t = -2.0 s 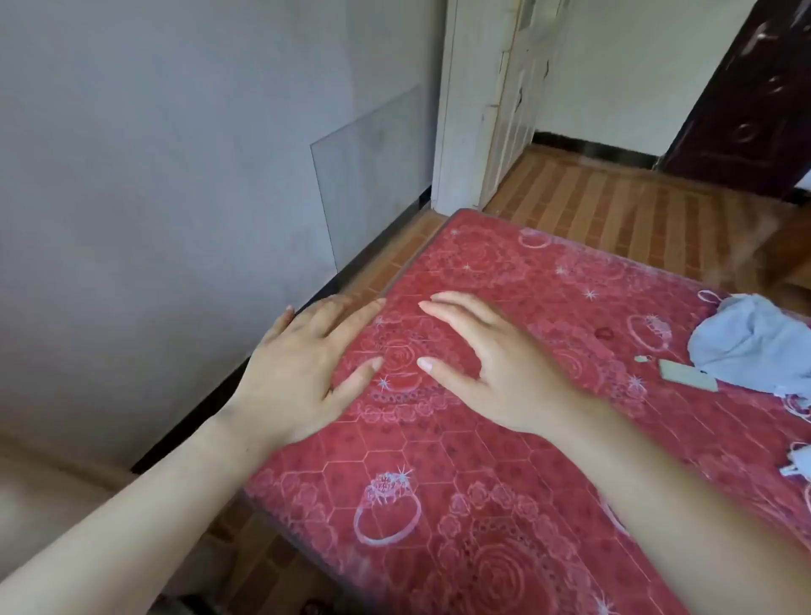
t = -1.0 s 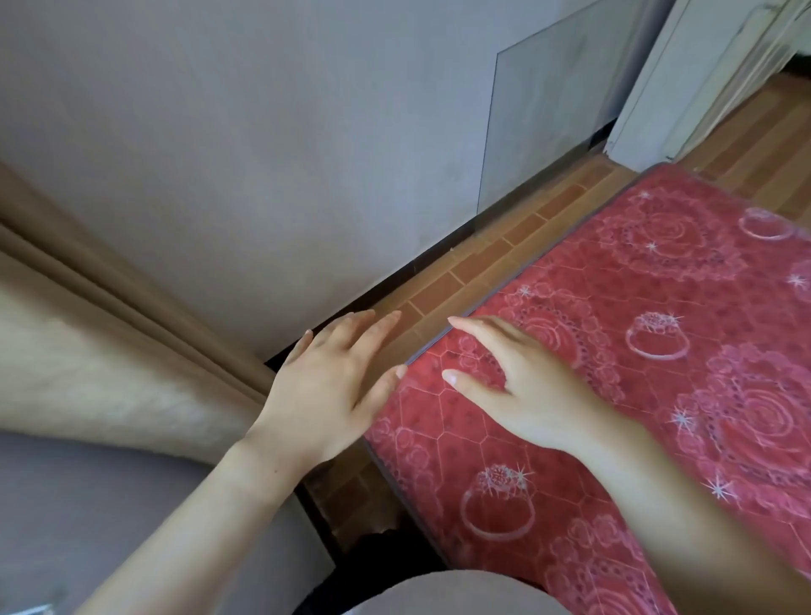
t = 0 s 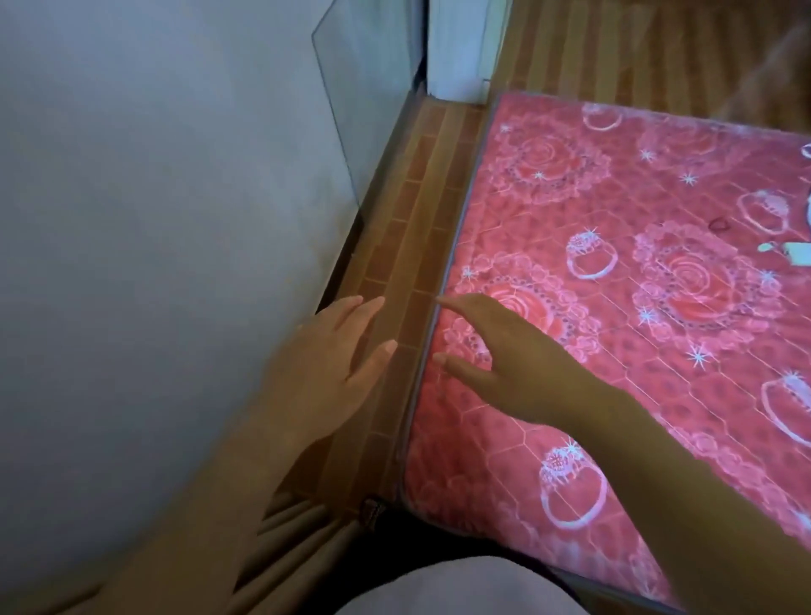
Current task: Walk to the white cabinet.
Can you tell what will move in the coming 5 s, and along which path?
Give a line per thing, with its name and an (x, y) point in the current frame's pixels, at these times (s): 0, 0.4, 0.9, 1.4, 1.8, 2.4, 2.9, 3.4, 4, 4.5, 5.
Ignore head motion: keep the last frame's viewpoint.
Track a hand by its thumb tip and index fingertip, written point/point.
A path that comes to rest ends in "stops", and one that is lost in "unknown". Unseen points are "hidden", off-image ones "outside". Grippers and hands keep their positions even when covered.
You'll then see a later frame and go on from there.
left hand: (394, 338)/(384, 291) (313, 303)/(306, 269) (196, 210)/(229, 191) (237, 135)/(271, 126) (372, 35)/(383, 32) outside outside outside outside outside outside
right hand: (433, 357)/(431, 293) (361, 312)/(361, 257) (249, 238)/(273, 199) (266, 160)/(292, 127) (381, 56)/(401, 35) outside outside outside outside outside outside

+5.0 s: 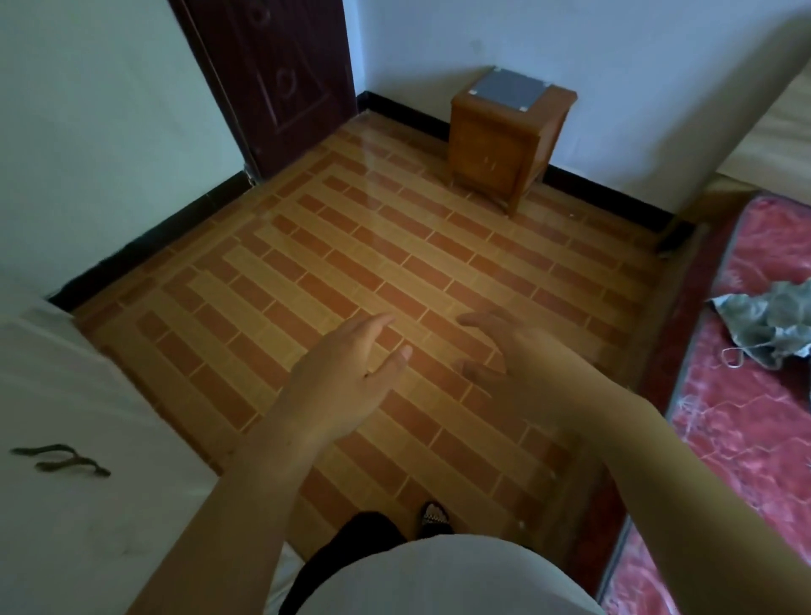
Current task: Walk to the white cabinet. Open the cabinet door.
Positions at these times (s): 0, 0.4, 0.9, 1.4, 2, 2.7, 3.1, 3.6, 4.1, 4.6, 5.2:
left hand: (413, 343)/(402, 302) (355, 226)/(349, 208) (214, 121)/(210, 116) (107, 78)/(95, 77) outside outside outside outside outside outside outside
right hand: (450, 359)/(449, 309) (373, 235)/(373, 208) (227, 125)/(225, 110) (120, 75)/(106, 65) (4, 63)/outside outside outside outside outside outside outside

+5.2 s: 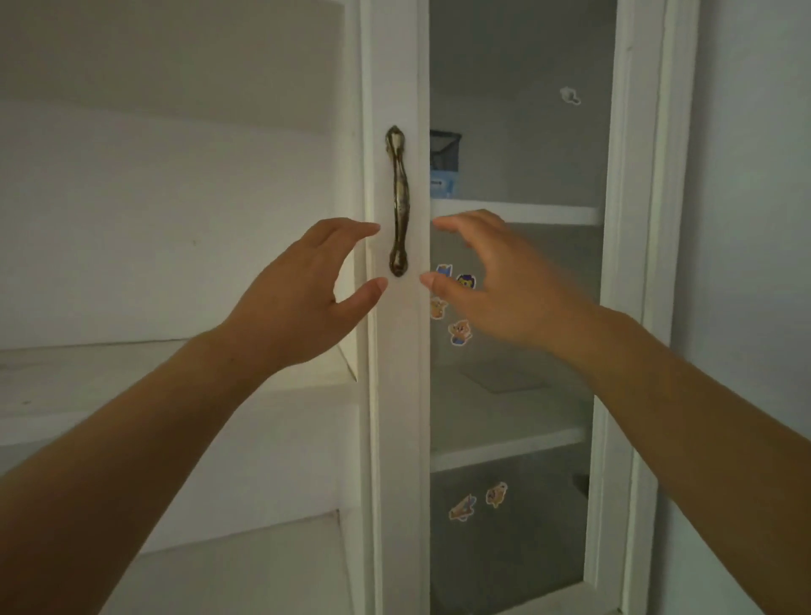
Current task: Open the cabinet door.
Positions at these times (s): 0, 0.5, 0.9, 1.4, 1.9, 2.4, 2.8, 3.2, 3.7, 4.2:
white cabinet door with glass pane: (513, 260) (505, 244) stops
left hand: (387, 276)/(379, 217) (363, 227)/(343, 165) (362, 235)/(346, 177) (360, 241)/(345, 182) stops
right hand: (419, 271)/(426, 214) (370, 218)/(397, 167) (370, 222)/(390, 162) (387, 224)/(400, 158) (392, 222)/(402, 159) (390, 223)/(400, 161) (387, 221)/(397, 160) (390, 221)/(399, 161) (389, 221)/(399, 161) (392, 219)/(403, 156)

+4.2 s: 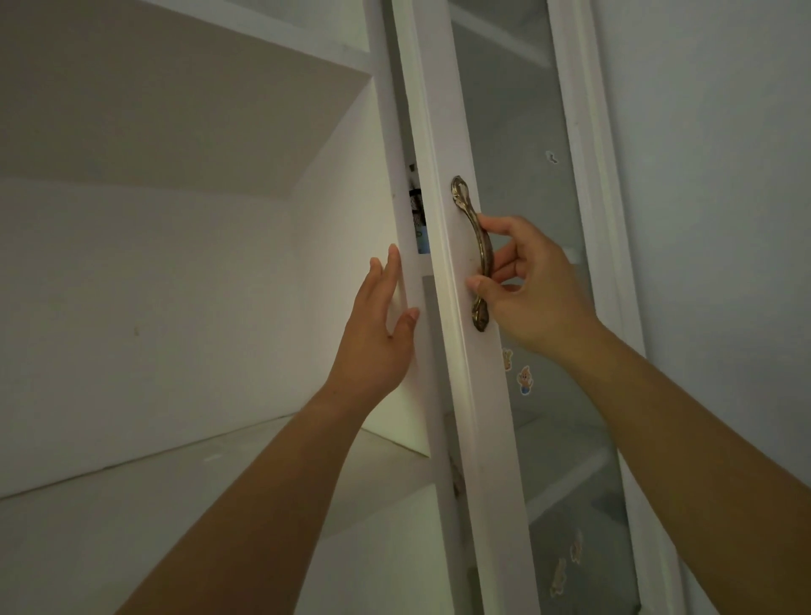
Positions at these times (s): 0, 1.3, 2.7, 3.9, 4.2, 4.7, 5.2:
white cabinet door with glass pane: (539, 285) (584, 252) (726, 274) (738, 275) (750, 278) (750, 301) (750, 301)
left hand: (416, 303)/(392, 241) (734, 153)/(696, 86) outside outside outside outside (593, 456)/(558, 408)
right hand: (465, 275)/(473, 213) (719, 231)/(727, 135) outside outside outside outside (675, 465)/(655, 428)

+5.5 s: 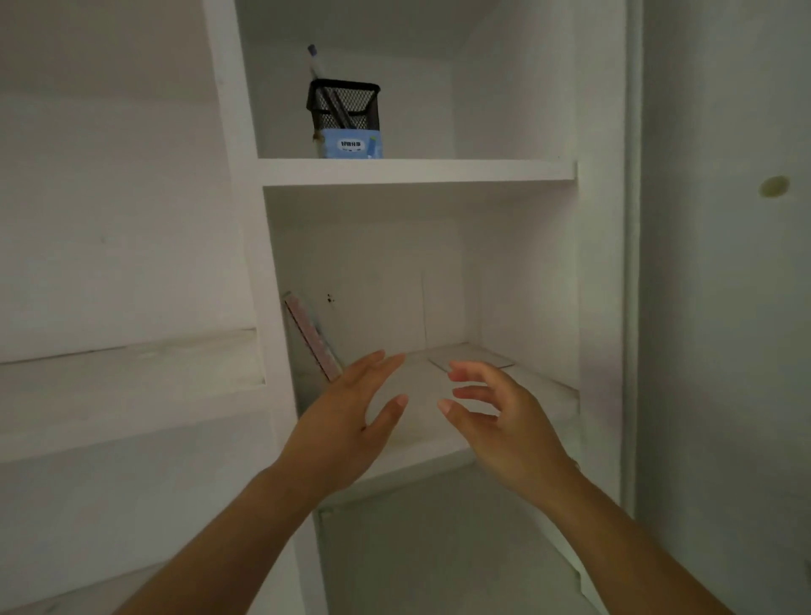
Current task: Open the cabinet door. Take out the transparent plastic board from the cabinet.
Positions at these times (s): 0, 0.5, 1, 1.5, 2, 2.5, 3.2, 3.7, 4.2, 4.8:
transparent plastic board: (456, 330) (456, 330) (456, 330) (450, 321) (453, 332) (456, 333) (475, 365) (492, 462) outside hidden
left hand: (407, 393)/(406, 343) (430, 333)/(427, 300) (423, 297)/(411, 285) (420, 303)/(406, 288) (414, 290)/(403, 274) (425, 289)/(416, 274) (443, 307)/(427, 274) (432, 413)/(410, 355) unknown
right hand: (440, 397)/(445, 360) (448, 328)/(453, 304) (436, 273)/(441, 251) (436, 281)/(442, 267) (430, 286)/(435, 268) (445, 289)/(443, 265) (465, 294)/(466, 266) (493, 352)/(490, 322) outside unknown

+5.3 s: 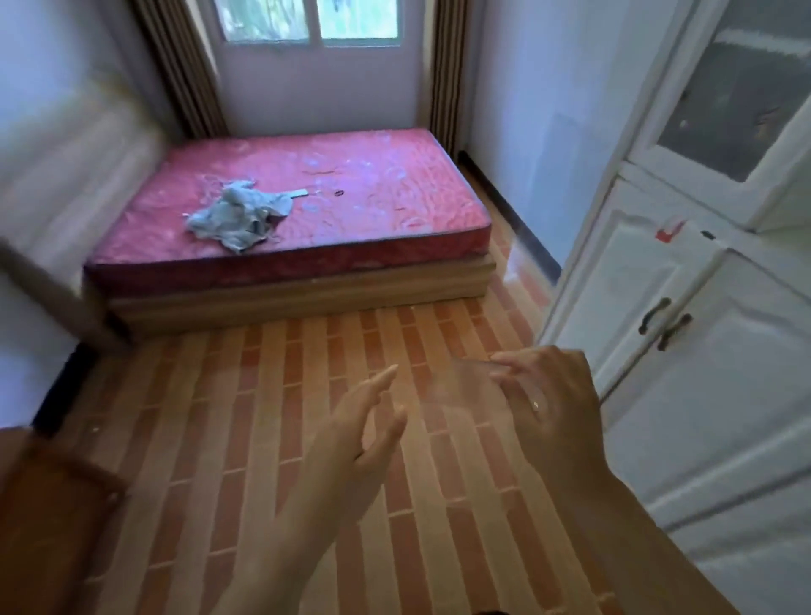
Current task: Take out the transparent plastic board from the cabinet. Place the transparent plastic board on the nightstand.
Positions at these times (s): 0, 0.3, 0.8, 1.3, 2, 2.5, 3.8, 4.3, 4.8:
transparent plastic board: (466, 444) (296, 393) (171, 296) outside outside outside outside outside outside
left hand: (410, 410)/(403, 359) (242, 367)/(237, 338) (119, 283)/(107, 271) outside outside outside outside outside outside
right hand: (502, 369)/(496, 366) (311, 330)/(310, 327) (164, 254)/(161, 255) outside outside outside outside outside outside

